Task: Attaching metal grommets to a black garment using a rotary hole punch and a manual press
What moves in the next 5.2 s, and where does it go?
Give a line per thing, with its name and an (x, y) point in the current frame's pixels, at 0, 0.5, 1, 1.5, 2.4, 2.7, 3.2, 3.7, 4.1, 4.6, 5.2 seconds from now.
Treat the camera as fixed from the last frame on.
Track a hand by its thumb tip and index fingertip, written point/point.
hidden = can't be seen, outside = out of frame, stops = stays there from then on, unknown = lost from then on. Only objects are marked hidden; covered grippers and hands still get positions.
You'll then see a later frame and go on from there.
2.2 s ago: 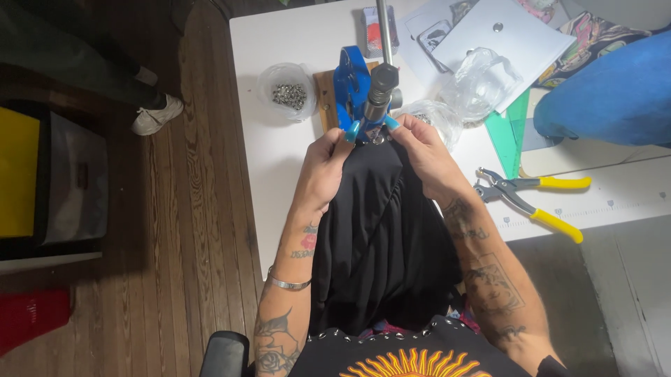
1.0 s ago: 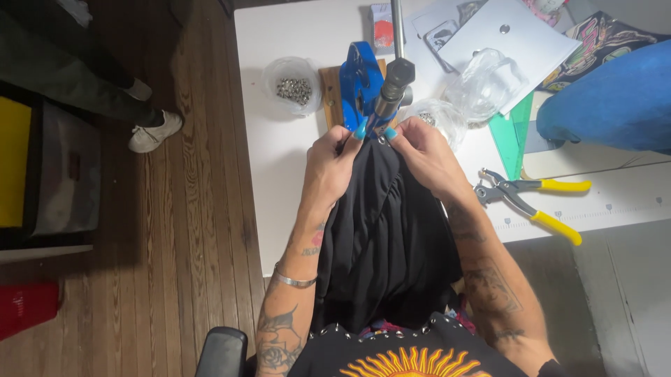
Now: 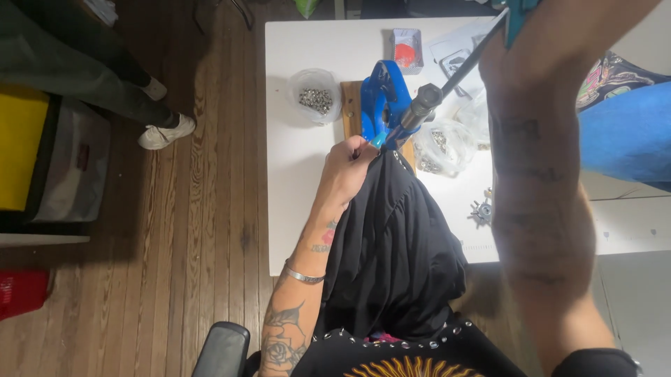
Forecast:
black garment: (391, 249) (390, 255) (392, 255) (390, 250) (395, 260) (390, 275) (364, 305) (363, 299) (380, 291) (382, 289) (374, 291)
metal lever of the blue press: (470, 61) (468, 122) (466, 127) (423, 52) stops
small metal press die: hidden hidden hidden hidden hidden (354, 149) (379, 169) (404, 189) (403, 157) (405, 156) hidden
left hand: (372, 148)/(371, 163) (372, 150)/(368, 165) (372, 149)/(363, 164) (369, 137)/(374, 156) (369, 153)/(368, 173) (370, 199)/(368, 203) (348, 260)/(340, 258) (350, 259)/(347, 256) (350, 257)/(347, 256) stops
right hand: outside (623, 85)/(581, 152) (634, 103)/(607, 120) (457, 70)/(455, 60) (402, 170)/(401, 184) (393, 200)/(393, 199) (302, 197)/(284, 175) (411, 188)/(398, 176) (412, 168)/(416, 159) (399, 162)/(409, 149) (381, 158)/(390, 154)

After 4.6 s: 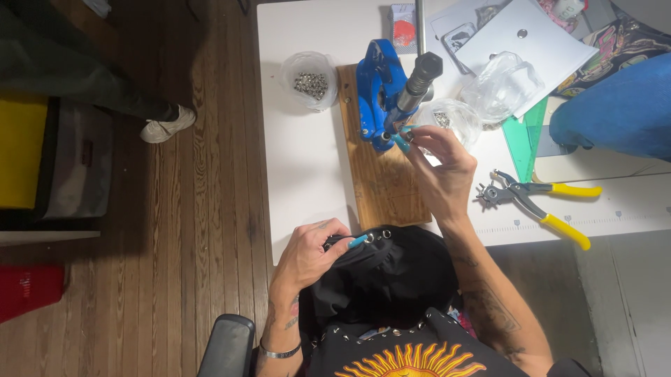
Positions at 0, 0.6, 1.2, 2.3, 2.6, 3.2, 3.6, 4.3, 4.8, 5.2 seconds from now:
black garment: (386, 274) (378, 277) (384, 275) (408, 292) (424, 263) (406, 251) (400, 252) (393, 246) stops
yellow-handled rotary hole punch: (526, 198) (526, 198) (526, 198) (526, 198) (526, 198) (528, 210) (542, 203) (435, 190) (444, 214) (447, 216)
left hand: (352, 239)/(349, 242) (351, 238)/(348, 238) (352, 214)/(353, 225) (377, 228)/(367, 236) (392, 209)/(372, 221) (381, 194)/(375, 204) (378, 193)/(376, 198) (377, 193)/(378, 192) (382, 194)/(379, 199) (382, 194)/(373, 212)
right hand: (401, 143)/(411, 129) (382, 139)/(391, 135) (397, 145)/(403, 130) (461, 216)/(477, 227) (482, 203)/(495, 180) (562, 237)/(563, 188) (573, 208)/(574, 172) (476, 161)/(442, 152) (474, 218)/(458, 183) (482, 223)/(461, 185)

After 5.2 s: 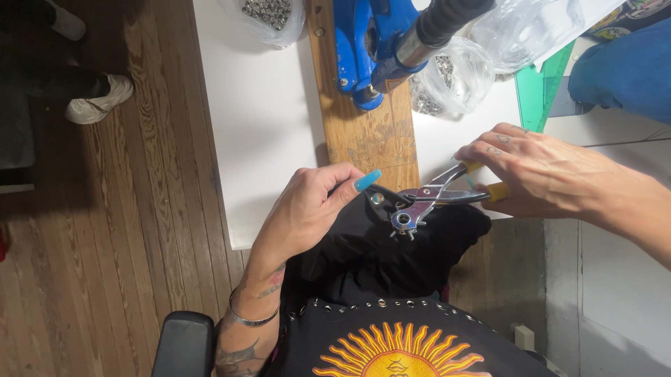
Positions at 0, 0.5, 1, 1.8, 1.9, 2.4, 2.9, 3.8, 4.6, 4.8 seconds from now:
black garment: (380, 253) (382, 253) (384, 249) (381, 246) (382, 245) (383, 246) (385, 248) (389, 249) stops
yellow-handled rotary hole punch: (440, 193) (444, 186) (455, 180) (437, 186) (438, 187) (441, 188) (440, 191) (450, 194) stops
left hand: (368, 181)/(355, 201) (376, 179)/(362, 187) (374, 173)/(363, 192) (379, 175)/(366, 192) (381, 175)/(369, 193) (386, 178)/(374, 197) (385, 178)/(372, 190) (393, 179)/(379, 190) (398, 182)/(383, 193) (399, 182)/(383, 194)
right hand: (483, 206)/(463, 159) (487, 177)/(476, 128) (517, 169)/(483, 135) (489, 179)/(457, 139) (491, 185)/(460, 141) (484, 185)/(461, 147) (481, 198)/(468, 153) (487, 202)/(479, 159) (492, 202)/(486, 160) (494, 203)/(485, 159)

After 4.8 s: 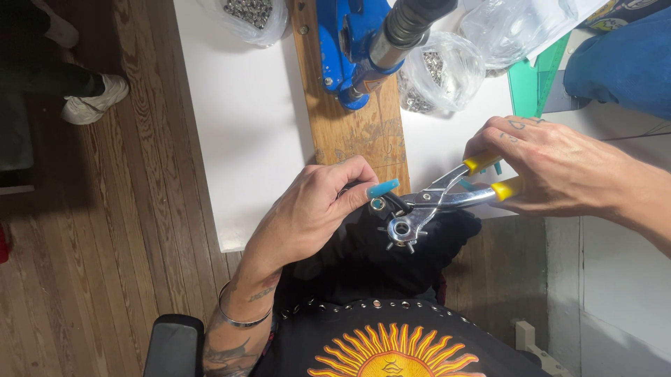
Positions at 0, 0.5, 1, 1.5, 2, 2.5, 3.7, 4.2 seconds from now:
black garment: (375, 259) (374, 260) (373, 264) (369, 255) (373, 274) (356, 280) stops
yellow-handled rotary hole punch: (440, 196) (440, 195) (436, 195) (500, 148) (495, 164) stops
left hand: (381, 186)/(366, 199) (379, 187)/(364, 200) (381, 192)/(368, 204) (352, 186)/(352, 198) (324, 213)/(322, 228) (318, 211)/(313, 231) (327, 208)/(329, 216) (322, 200)/(324, 209)
right hand: (484, 204)/(474, 160) (493, 190)/(481, 159) (470, 169)/(477, 157) (510, 185)/(552, 148) (546, 118)/(549, 133) (442, 68)/(448, 57) (435, 121)/(428, 112) (361, 197)/(357, 213)

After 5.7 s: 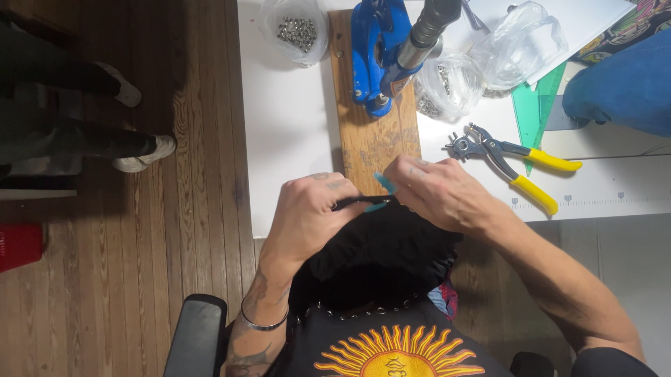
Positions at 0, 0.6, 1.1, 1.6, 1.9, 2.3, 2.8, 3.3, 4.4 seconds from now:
black garment: (375, 257) (371, 264) (365, 272) (363, 271) (362, 271) (366, 268) (371, 266) (374, 274) (337, 297)
left hand: (372, 203)/(361, 209) (371, 215)/(364, 216) (374, 221)/(372, 219) (378, 223)/(377, 216) (374, 221)/(370, 215) (377, 223)/(371, 212) (385, 220)/(377, 204) (382, 220)/(373, 220) (321, 266)/(286, 294)
right hand: (398, 186)/(396, 188) (393, 203)/(385, 207) (387, 214)/(383, 217) (389, 213)/(384, 216) (385, 212)/(384, 217) (381, 204)/(383, 214) (386, 192)/(391, 203) (383, 210)/(389, 212) (303, 53)/(299, 30)

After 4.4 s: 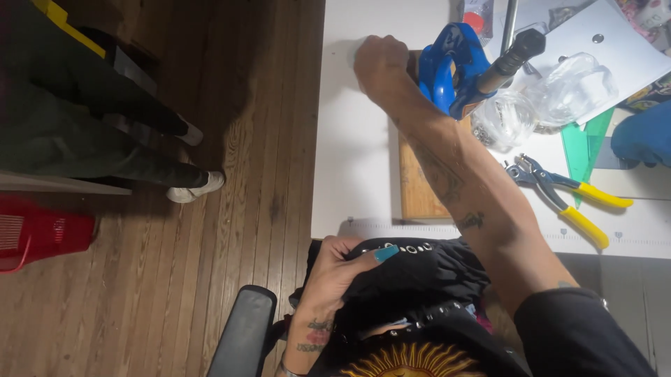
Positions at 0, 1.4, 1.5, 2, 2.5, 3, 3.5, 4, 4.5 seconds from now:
black garment: (404, 281) (399, 271) (397, 269) (389, 265) (358, 261) (359, 261) (358, 263) (362, 261) (369, 267)
left hand: (389, 253)/(357, 272) (396, 223)/(373, 245) (399, 221)/(360, 241) (429, 237)/(418, 250) (446, 247)/(432, 257) (454, 251)/(441, 259) (455, 252)/(440, 261) (461, 256)/(451, 264) (458, 264)/(455, 271)
right hand: (373, 81)/(372, 63) (396, 61)/(382, 61) (396, 83)/(377, 74) (455, 233)/(450, 235) (456, 227)/(470, 235) (468, 238)/(470, 239) (464, 237)/(474, 242) (480, 246)/(477, 249) (484, 247)/(474, 252)

